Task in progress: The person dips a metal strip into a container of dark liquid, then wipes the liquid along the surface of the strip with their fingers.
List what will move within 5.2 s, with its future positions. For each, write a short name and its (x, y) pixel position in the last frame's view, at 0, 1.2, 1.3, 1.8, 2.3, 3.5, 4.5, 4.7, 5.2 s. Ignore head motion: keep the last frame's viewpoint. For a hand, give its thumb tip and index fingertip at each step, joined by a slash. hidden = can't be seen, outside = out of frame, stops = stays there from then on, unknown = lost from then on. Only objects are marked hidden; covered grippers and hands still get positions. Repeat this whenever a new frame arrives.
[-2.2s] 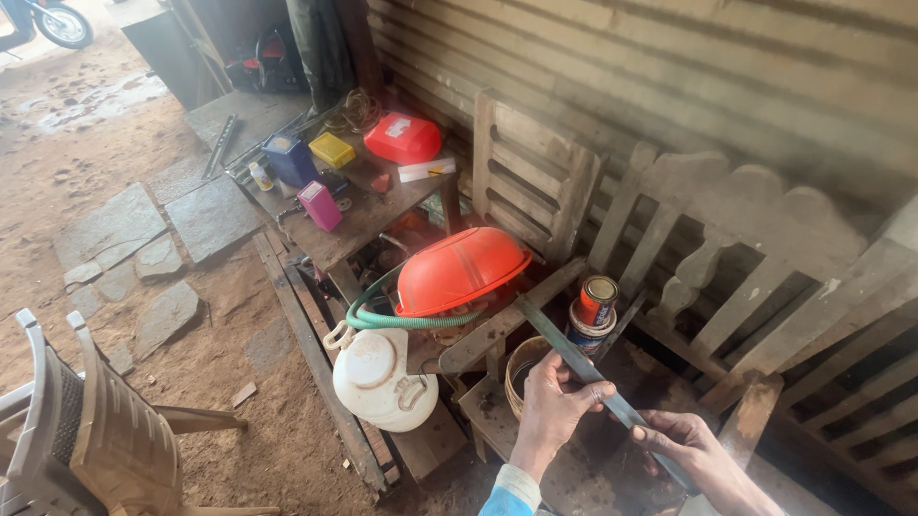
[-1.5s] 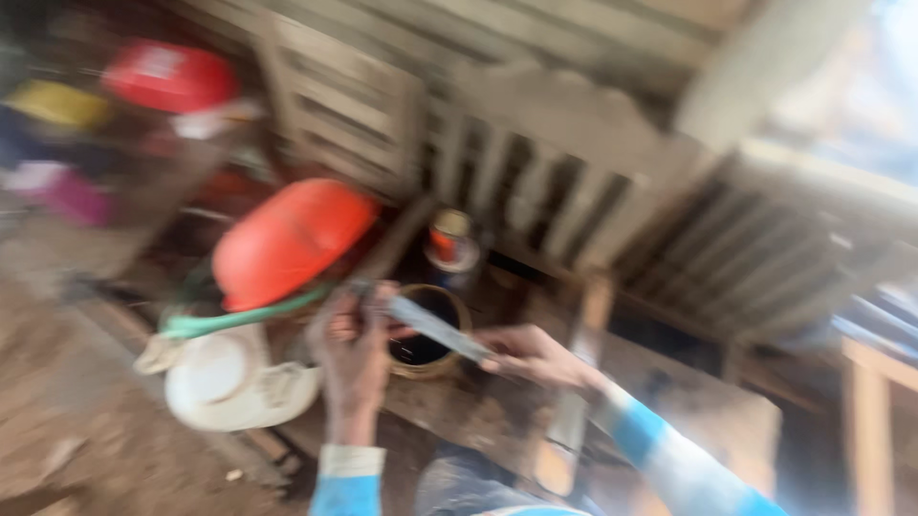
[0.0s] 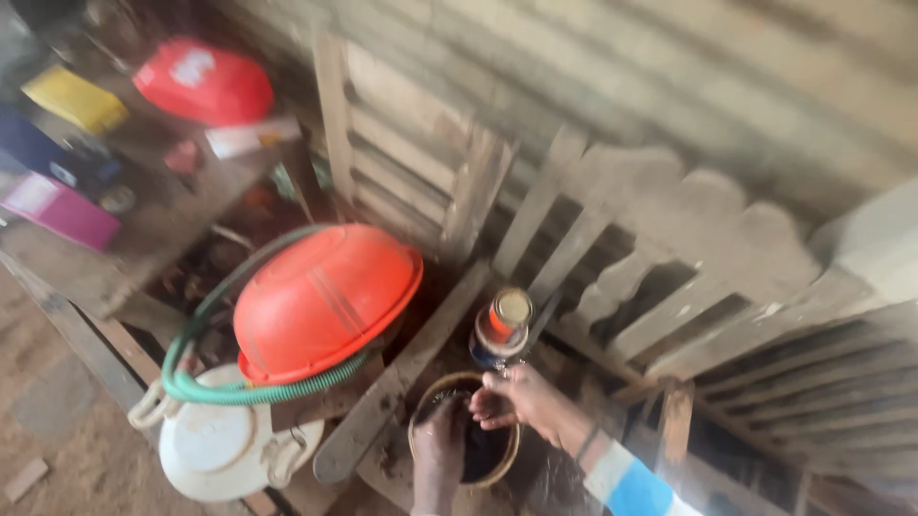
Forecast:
left hand: (462, 414)/(463, 397) outside outside outside outside outside (616, 515)/(601, 498) (632, 514)/(618, 498) outside/(637, 513)
right hand: (489, 380)/(483, 399) outside/(665, 512) outside outside outside outside outside outside outside

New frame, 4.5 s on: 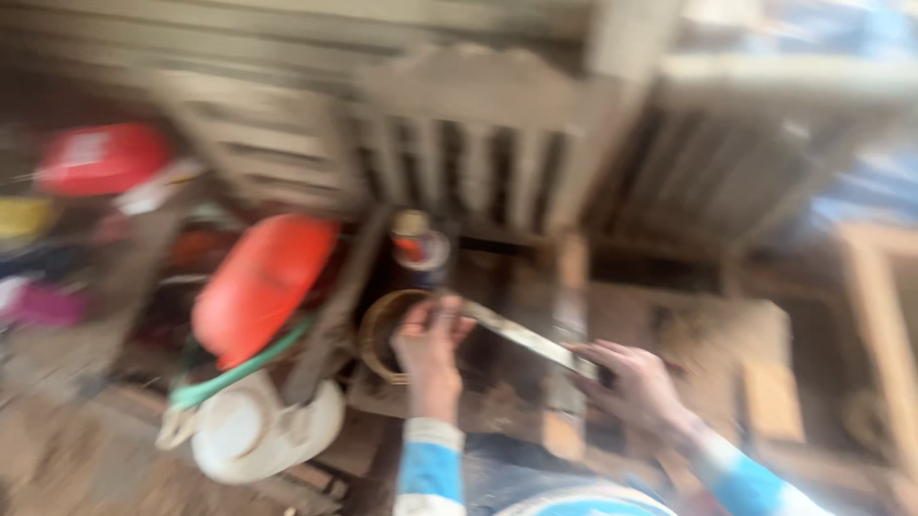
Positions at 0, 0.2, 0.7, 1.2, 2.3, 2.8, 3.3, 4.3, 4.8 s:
long flat metal strip: (524, 337) (540, 340) (577, 376) (589, 388) (587, 386) (583, 384) (590, 385) (585, 390) (585, 391)
left hand: (451, 300)/(447, 298) (473, 299)/(468, 298) (538, 332)/(530, 323) (542, 367)/(553, 345) (541, 354)/(552, 343) (538, 354)/(549, 343) (538, 354)/(549, 347) (546, 362)/(549, 350) (549, 362)/(550, 349)
right hand: (575, 376)/(571, 347) (597, 387)/(590, 362) (623, 419)/(613, 400) (621, 442)/(612, 408) (618, 428)/(607, 406) (615, 426)/(603, 404) (619, 426)/(606, 405) (619, 433)/(605, 409) (618, 435)/(604, 411)

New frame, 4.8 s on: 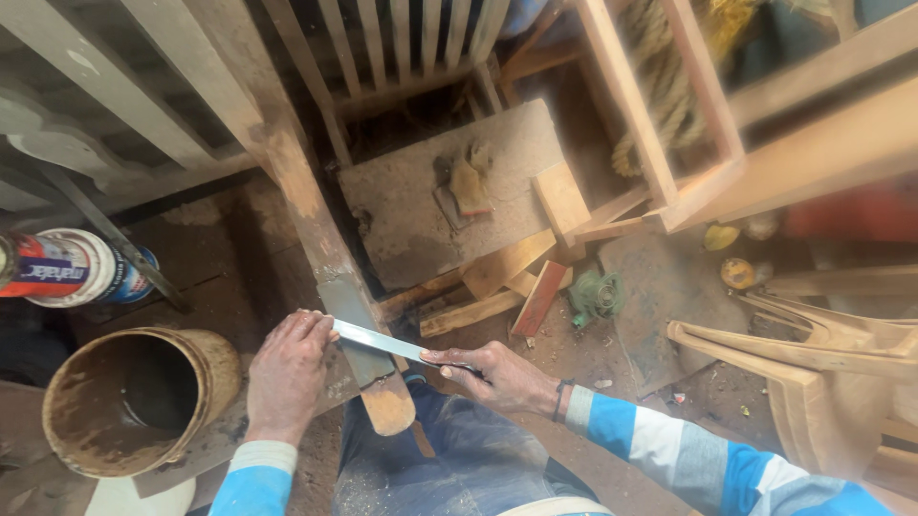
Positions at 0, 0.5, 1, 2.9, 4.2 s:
long flat metal strip: (393, 345) (385, 351) (298, 343) outside (271, 398)
left hand: (333, 337)/(328, 318) (307, 350)/(318, 332) (236, 342)/(222, 323) outside (131, 484)/(143, 463)
right hand: (449, 374)/(424, 355) (448, 379)/(425, 358) (371, 370)/(348, 346) outside (388, 378)/(360, 363)

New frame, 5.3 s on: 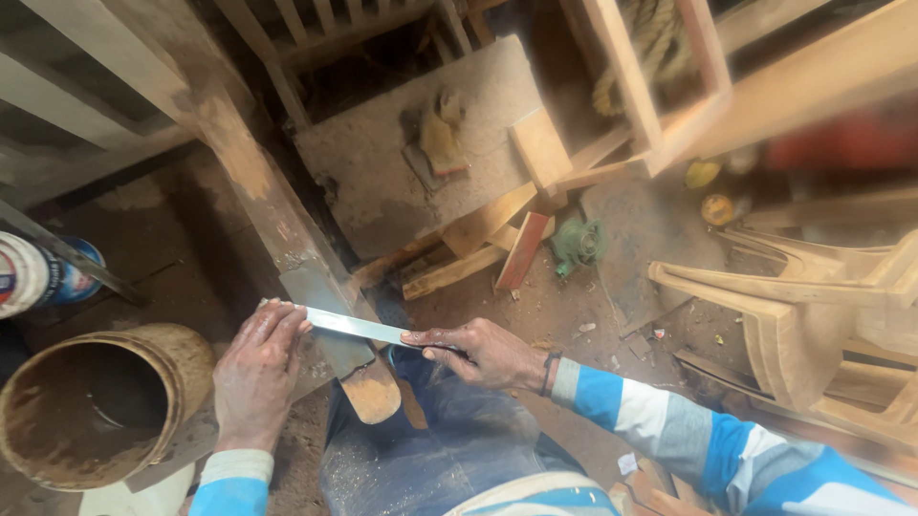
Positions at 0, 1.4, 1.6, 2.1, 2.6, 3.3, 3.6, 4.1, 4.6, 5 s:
long flat metal strip: (367, 330) (364, 354) (360, 321) (435, 402) (341, 343) (402, 383) (293, 286) (405, 364) (383, 365) (270, 264)
left hand: (301, 335)/(299, 315) (288, 356)/(300, 344) (279, 328)/(290, 313) (292, 363)/(301, 342) (272, 352)/(278, 336) (327, 377)/(329, 363) (215, 289)/(225, 286) (341, 367)/(352, 349) (325, 365)/(326, 337) (198, 254)/(206, 259)
right hand: (436, 356)/(410, 339) (433, 383)/(416, 366) (432, 357)/(416, 342) (485, 420)/(466, 398) (432, 387)/(410, 369) (451, 394)/(434, 376) (344, 314)/(337, 301) (465, 378)/(443, 357) (450, 391)/(431, 369) (329, 291)/(320, 277)

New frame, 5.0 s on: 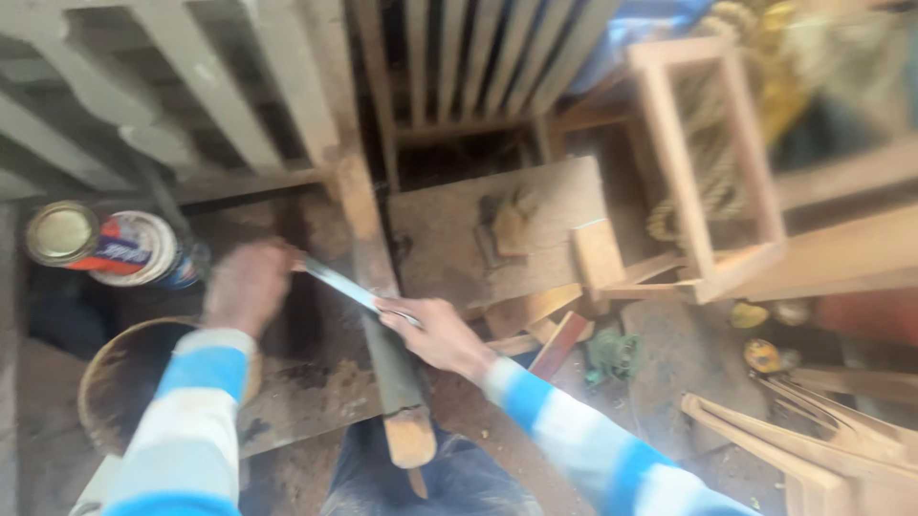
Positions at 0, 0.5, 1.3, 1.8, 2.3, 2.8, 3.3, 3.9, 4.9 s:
long flat metal strip: (351, 290) (411, 367) (367, 291) (451, 406) (431, 404) (362, 286) (390, 321) (427, 377) (358, 294)
left hand: (293, 268)/(298, 273) (341, 359)/(350, 347) (300, 271)/(315, 268) (389, 387)/(399, 367) (368, 382)/(377, 365) (308, 261)/(314, 267) (323, 305)/(341, 304) (362, 352)/(370, 339) (304, 264)/(307, 267)
right hand: (400, 327)/(392, 311) (472, 416)/(462, 396) (411, 333)/(404, 315) (505, 441)/(490, 422) (483, 447)/(469, 421) (404, 322)/(397, 309) (445, 369)/(432, 349) (484, 417)/(469, 393) (411, 334)/(400, 311)

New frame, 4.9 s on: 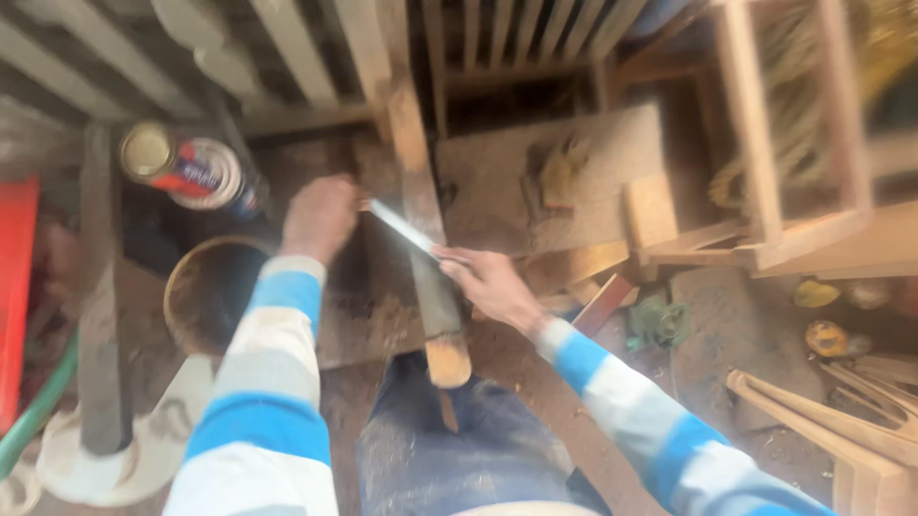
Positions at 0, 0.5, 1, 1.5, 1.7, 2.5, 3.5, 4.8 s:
long flat metal strip: (410, 232) (440, 260) (511, 373) (423, 247) (503, 365) (496, 345) (412, 219) (444, 266)
left hand: (363, 202)/(366, 205) (380, 244)/(389, 242) (450, 341)/(456, 323) (375, 227)/(380, 227) (437, 344)/(452, 316) (436, 325)/(447, 303) (364, 193)/(374, 197) (385, 250)/(400, 242)
right hand: (456, 271)/(447, 251) (480, 301)/(470, 286) (555, 408)/(534, 377) (473, 290)/(461, 270) (544, 401)/(527, 372) (544, 383)/(528, 359) (450, 256)/(441, 239) (493, 312)/(482, 294)

